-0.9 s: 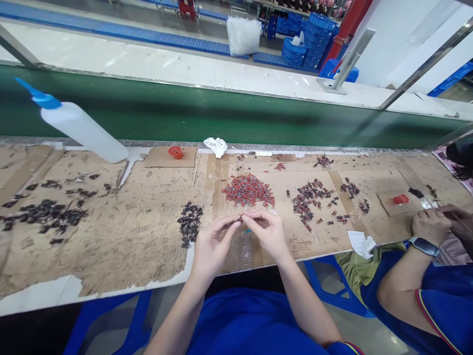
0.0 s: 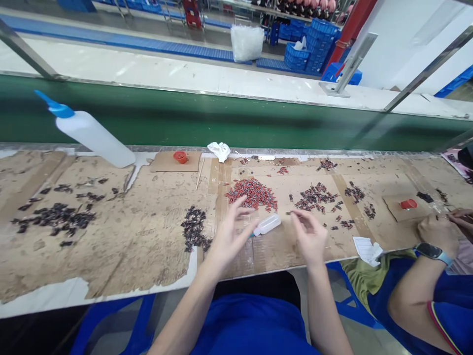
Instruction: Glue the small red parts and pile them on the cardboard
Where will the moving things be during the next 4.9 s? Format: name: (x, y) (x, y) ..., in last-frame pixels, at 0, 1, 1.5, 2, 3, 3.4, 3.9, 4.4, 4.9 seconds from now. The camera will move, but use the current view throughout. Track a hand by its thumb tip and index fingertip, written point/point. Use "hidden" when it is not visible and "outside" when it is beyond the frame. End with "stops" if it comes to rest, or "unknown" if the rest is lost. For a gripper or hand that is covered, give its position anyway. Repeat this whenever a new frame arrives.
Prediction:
small glue bottle with blue nozzle: (268, 225) (285, 226) (270, 223) (263, 227) (261, 227) (261, 227) (279, 226) (282, 229) (282, 229)
small black part: hidden hidden (241, 233) (239, 232) (238, 232) (238, 232) (233, 228) (222, 223) (226, 216)
left hand: (250, 219)/(246, 200) (191, 218)/(201, 219) (238, 232)/(241, 235) (232, 232)/(234, 232) (235, 232)/(233, 232) (234, 231)/(235, 232) (228, 228)/(232, 230) (218, 226)/(221, 224) (222, 220)/(226, 215)
right hand: (293, 216)/(290, 212) (285, 229)/(284, 222) (270, 223)/(270, 221) (260, 225)/(262, 228) (260, 225)/(262, 228) (259, 225)/(261, 229) (278, 216)/(284, 209) (237, 206)/(236, 208) (232, 216)/(227, 212)

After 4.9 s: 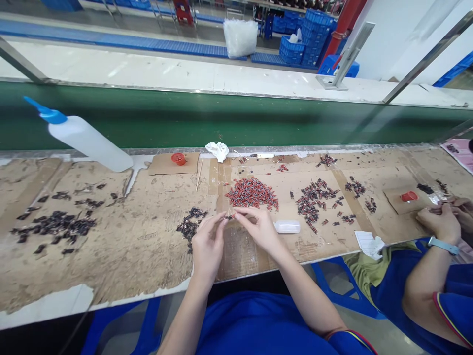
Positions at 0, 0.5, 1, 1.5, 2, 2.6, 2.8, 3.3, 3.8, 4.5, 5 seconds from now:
small glue bottle with blue nozzle: (285, 227) (285, 227) (285, 227) (285, 227) (283, 229) (285, 225) (284, 224) (271, 226) (271, 225) (271, 226) (282, 223)
small black part: (228, 217) (235, 220) (241, 220) (263, 219) hidden hidden hidden hidden hidden hidden hidden
small red part: (233, 213) (236, 219) (242, 219) (265, 219) hidden hidden hidden hidden hidden hidden hidden
left hand: (225, 220)/(228, 215) (231, 224)/(236, 220) (239, 227)/(242, 221) (258, 223)/(251, 208) (204, 212)/(206, 216) (246, 233)/(249, 228) (243, 232)/(246, 226) stops
right hand: (234, 216)/(229, 212) (237, 221)/(232, 219) (241, 222)/(237, 221) (269, 222)/(264, 218) (278, 234)/(282, 221) (284, 225)/(280, 224) (283, 222)/(284, 225) (269, 223)/(267, 229) (269, 223)/(266, 228) (269, 224)/(268, 230) (281, 222)/(282, 220)

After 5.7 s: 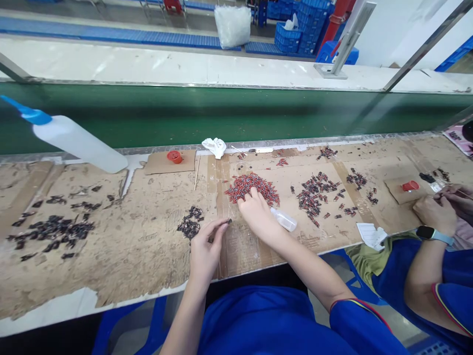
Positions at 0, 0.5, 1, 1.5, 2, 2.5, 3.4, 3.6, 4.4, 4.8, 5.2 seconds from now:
small glue bottle with blue nozzle: (284, 219) (284, 219) (284, 219) (284, 219) (284, 219) (284, 219) (284, 219) (284, 219) (297, 210) (303, 213) (281, 217)
small black part: (229, 221) (234, 221) (242, 233) (248, 238) (249, 236) (253, 231) (286, 210) (313, 205) hidden hidden hidden
small red part: hidden (239, 218) (245, 231) (250, 238) (250, 235) (254, 230) (287, 210) (314, 204) hidden hidden hidden
left hand: (226, 226)/(228, 222) (234, 224)/(235, 219) (243, 233)/(243, 229) (253, 238)/(251, 237) (254, 237)/(252, 234) (250, 234)/(252, 230) (268, 216)/(270, 198) (259, 208)/(255, 185) (198, 204)/(199, 206) (201, 212)/(205, 216) (217, 228)/(221, 230)
right hand: (241, 205)/(241, 208) (240, 214)/(237, 218) (255, 227)/(242, 237) (257, 233)/(247, 240) (258, 235)/(247, 241) (255, 231)/(253, 233) (290, 212)/(288, 212) (315, 205)/(310, 203) (291, 219)/(293, 211) (303, 213)/(300, 213) (280, 215)/(279, 217)

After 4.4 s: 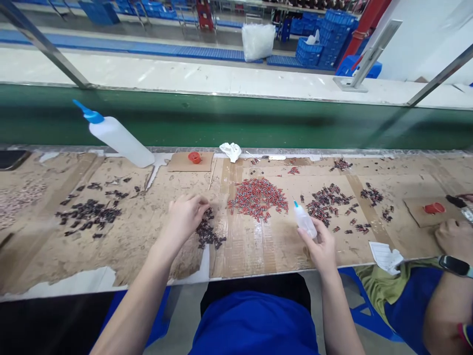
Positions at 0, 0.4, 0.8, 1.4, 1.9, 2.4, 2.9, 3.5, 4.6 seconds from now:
small glue bottle with blue nozzle: (305, 220) (310, 224) (287, 224) (289, 225) (287, 227) (270, 229) (268, 228) (268, 229) (286, 226)
small black part: hidden hidden hidden (236, 229) (244, 235) stops
left hand: (210, 204)/(210, 205) (212, 211)/(214, 216) (224, 229)/(228, 231) (223, 235)/(236, 231) (239, 234)/(246, 234) (238, 234)/(242, 232) stops
right hand: (298, 228)/(300, 221) (311, 224)/(308, 224) (287, 224)/(286, 225) (289, 226)/(287, 227) (284, 228)/(287, 235) (263, 231)/(265, 234) (263, 231)/(265, 236) (263, 231)/(264, 235) (277, 222)/(281, 221)

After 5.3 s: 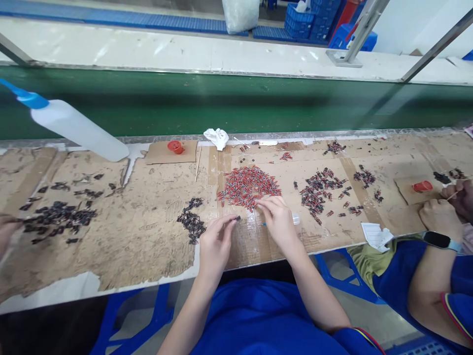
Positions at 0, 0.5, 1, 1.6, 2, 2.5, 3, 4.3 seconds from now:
small glue bottle with blue nozzle: (290, 218) (290, 218) (290, 218) (290, 218) (290, 218) (286, 220) (279, 220) (266, 219)
small black part: (237, 218) (240, 217) (242, 219) (250, 220) (314, 199) hidden hidden hidden
small red part: (256, 204) (245, 212) (244, 217) (251, 219) (315, 198) hidden hidden hidden
left hand: (233, 221)/(238, 218) (237, 221)/(240, 217) (240, 222)/(242, 219) (250, 223)/(252, 220) (237, 222)/(234, 209) (217, 224)/(222, 228) (236, 225)/(240, 220) (236, 225)/(239, 223)
right hand: (258, 204)/(251, 204) (246, 213)/(240, 214) (245, 218)/(240, 221) (254, 222)/(249, 222) (311, 204)/(311, 198) (280, 224)/(282, 214) (274, 216)/(272, 217) (261, 216)/(261, 221)

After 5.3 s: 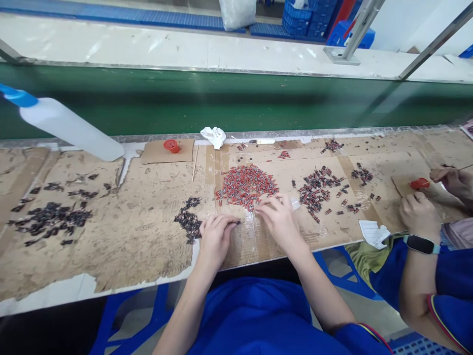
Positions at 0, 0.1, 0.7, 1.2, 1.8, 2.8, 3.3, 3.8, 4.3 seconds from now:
small glue bottle with blue nozzle: (291, 206) (291, 206) (291, 206) (291, 206) (291, 206) (291, 206) (284, 207) (278, 215) (268, 217)
small black part: (238, 222) (235, 220) (236, 216) (240, 217) (242, 219) (307, 199) hidden hidden hidden
small red part: hidden hidden (240, 208) (240, 213) (243, 217) (307, 198) hidden hidden hidden
small black part: hidden hidden hidden hidden hidden hidden (204, 203) (241, 226) (242, 225)
left hand: (232, 222)/(238, 223) (230, 222)/(235, 221) (233, 221)/(236, 216) (239, 223)/(240, 218) (245, 225)/(243, 220) (209, 208)/(210, 203) (200, 205)/(206, 208) (236, 225)/(241, 224) (237, 227)/(239, 222)
right hand: (257, 209)/(253, 211) (248, 208)/(247, 213) (250, 208)/(243, 210) (241, 214)/(237, 212) (241, 219)/(241, 213) (307, 202)/(303, 199) (286, 209)/(284, 200) (281, 209)/(277, 208) (265, 212)/(266, 218)

